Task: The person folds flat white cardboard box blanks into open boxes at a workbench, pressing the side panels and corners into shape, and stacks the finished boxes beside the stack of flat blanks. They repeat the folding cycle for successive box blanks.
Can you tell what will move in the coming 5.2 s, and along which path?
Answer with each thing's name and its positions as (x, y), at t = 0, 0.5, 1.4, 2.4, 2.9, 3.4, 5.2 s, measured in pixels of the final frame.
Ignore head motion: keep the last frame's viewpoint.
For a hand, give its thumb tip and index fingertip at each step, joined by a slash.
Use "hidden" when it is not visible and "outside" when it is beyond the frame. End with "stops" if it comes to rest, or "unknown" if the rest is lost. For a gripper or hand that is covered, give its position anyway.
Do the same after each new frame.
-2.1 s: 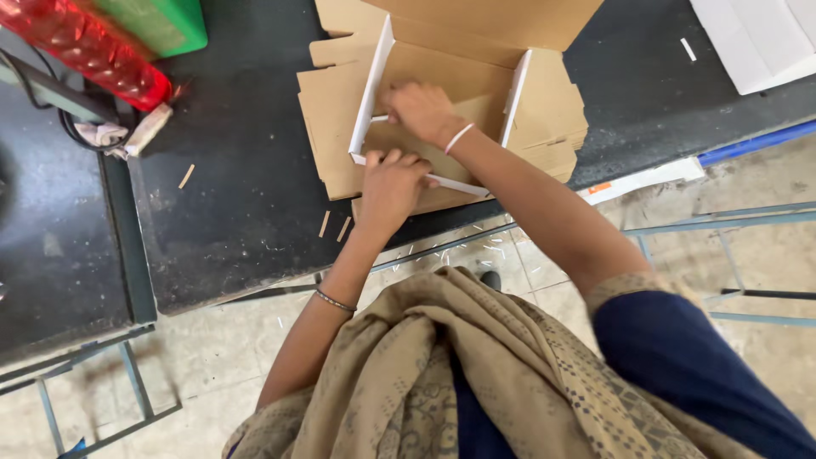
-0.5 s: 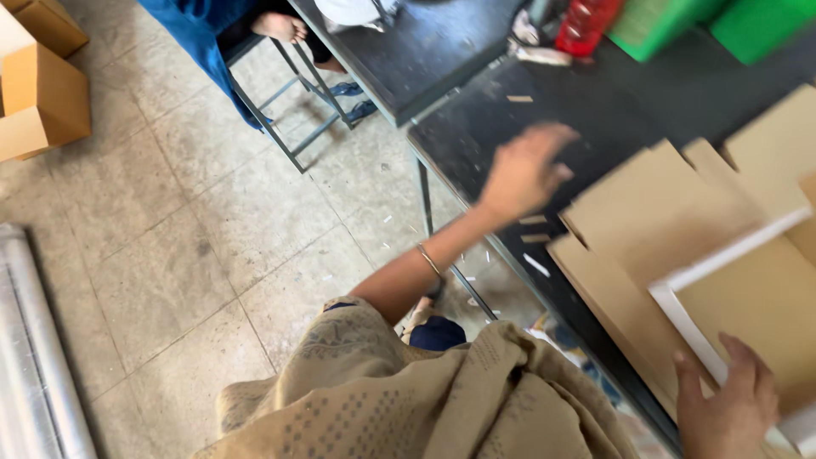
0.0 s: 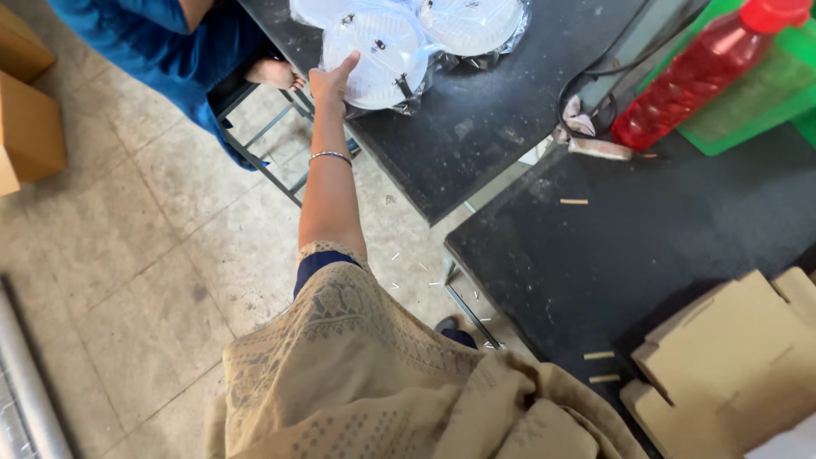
round white light in plastic wrap: (375, 57) (384, 65) (602, 252) outside outside outside hidden
round white light in plastic wrap: hidden hidden (555, 197) (581, 197) stops
left hand: (365, 42)/(327, 57) (364, 66)/(334, 63) (528, 204)/(521, 188) (758, 333)/(785, 274) unknown

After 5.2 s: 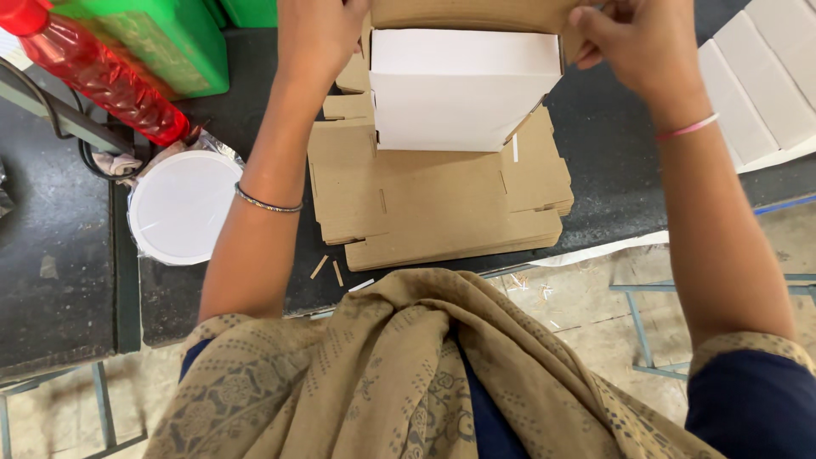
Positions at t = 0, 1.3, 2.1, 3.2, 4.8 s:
white cardboard box: (462, 83) (460, 97) (459, 111) outside hidden
left hand: outside/(357, 4) (409, 75)/(377, 55) (426, 90)/(390, 67) (725, 33)/outside unknown
right hand: (582, 17)/(588, 21) (558, 100)/(580, 92) (453, 228)/(446, 232) (530, 316)/(521, 289) (668, 249)/(652, 236)

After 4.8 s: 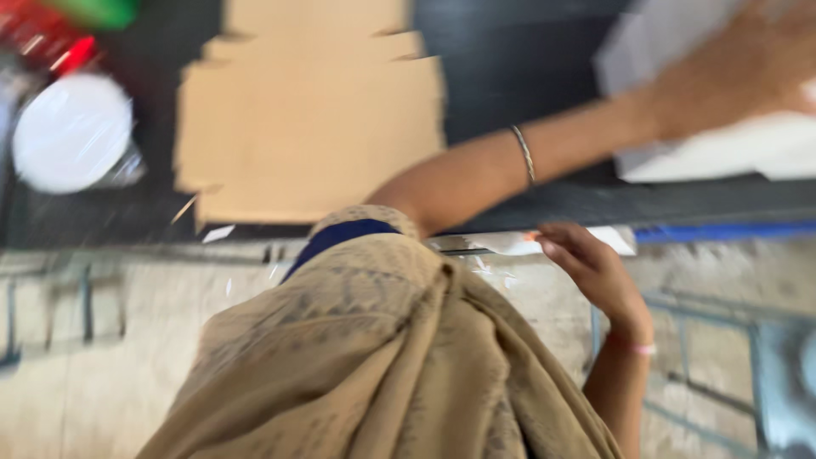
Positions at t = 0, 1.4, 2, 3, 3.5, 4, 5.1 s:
white cardboard box: (312, 121) (301, 135) (332, 115) (297, 128) (311, 122) (303, 130) (252, 155)
right hand: (546, 246)/(540, 230) (450, 155)/(497, 145) (454, 151)/(460, 139) (380, 128)/(385, 126) (375, 80)/(398, 52) (340, 68)/(349, 69) (340, 253)/(334, 231)

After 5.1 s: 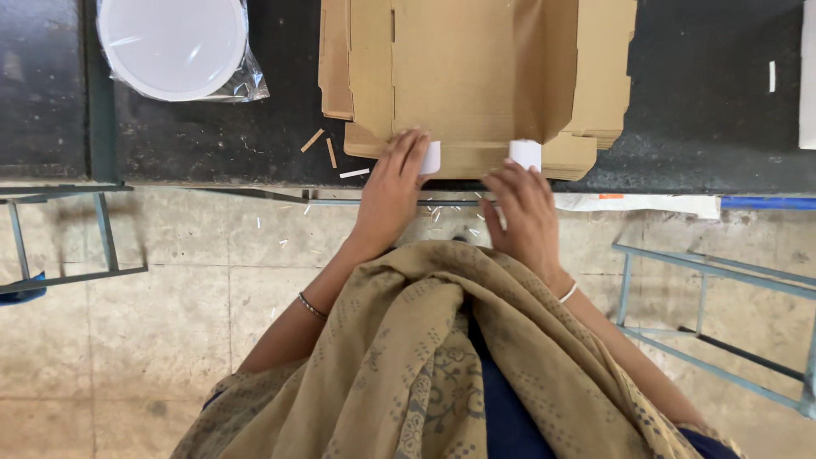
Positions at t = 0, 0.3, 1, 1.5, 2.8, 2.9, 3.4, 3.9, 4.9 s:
white cardboard box: (462, 77) (466, 68) (478, 48) (484, 66) (498, 52) (510, 45) (514, 48) (500, 40) (504, 30)
left hand: (424, 176)/(421, 137) (402, 148)/(393, 109) outside outside (420, 52)/(379, 32) (428, 101)/(395, 83) (479, 123)/(469, 100) (430, 89)/(434, 80) (476, 123)/(456, 90)
right hand: (481, 202)/(484, 177) (484, 160)/(471, 147) (503, 145)/(500, 139) (490, 151)/(476, 136) (463, 134)/(464, 110) (494, 132)/(490, 110) (484, 120)/(503, 115) (476, 130)/(489, 120) (569, 114)/(563, 79)

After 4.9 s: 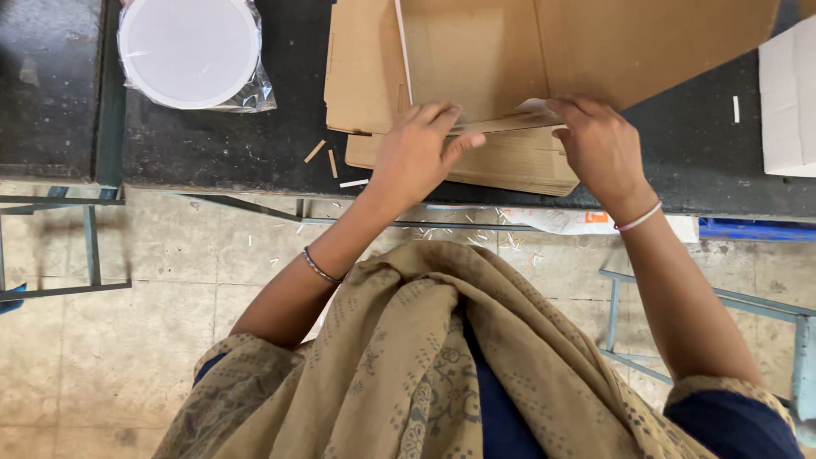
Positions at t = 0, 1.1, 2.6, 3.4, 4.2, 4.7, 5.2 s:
white cardboard box: (497, 57) (485, 40) (476, 76) (471, 90) (471, 90) (472, 90) (464, 67)
round white light in plastic wrap: (189, 47) (189, 47) (189, 47) (230, 37) (461, 94) (450, 76) (450, 76)
small white cardboard strip: hidden outside outside (437, 88) hidden hidden hidden
left hand: (471, 139)/(453, 110) (460, 97)/(457, 59) (460, 139)/(467, 132) (220, 60)/(208, 68) (436, 127)/(446, 117) unknown
right hand: (557, 135)/(551, 103) (527, 91)/(512, 55) (435, 52)/(429, 32) (442, 88)/(446, 85) (500, 206)/(499, 188) outside outside

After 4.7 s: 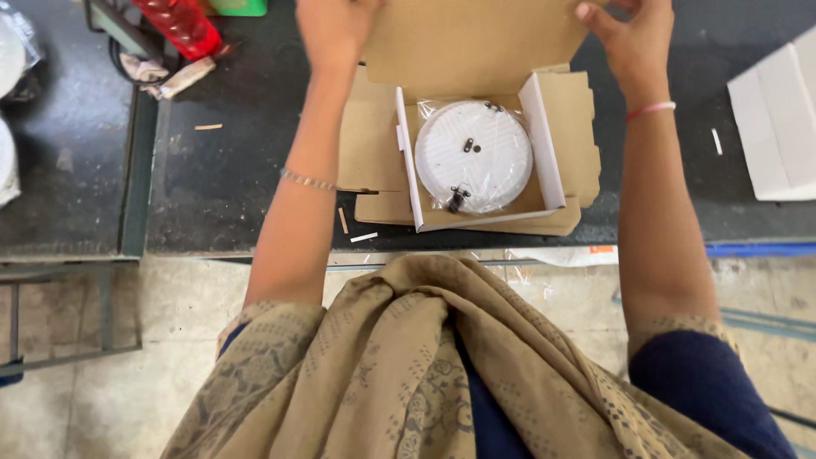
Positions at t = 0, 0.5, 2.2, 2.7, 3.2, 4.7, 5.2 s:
white cardboard box: (478, 140) (469, 120) (489, 38) (498, 39) (500, 43) (498, 43) (485, 57)
right hand: (586, 11)/outside (565, 19)/outside (636, 7)/outside outside (633, 34)/(644, 9) (576, 61)/(603, 47) (575, 65)/(575, 58)

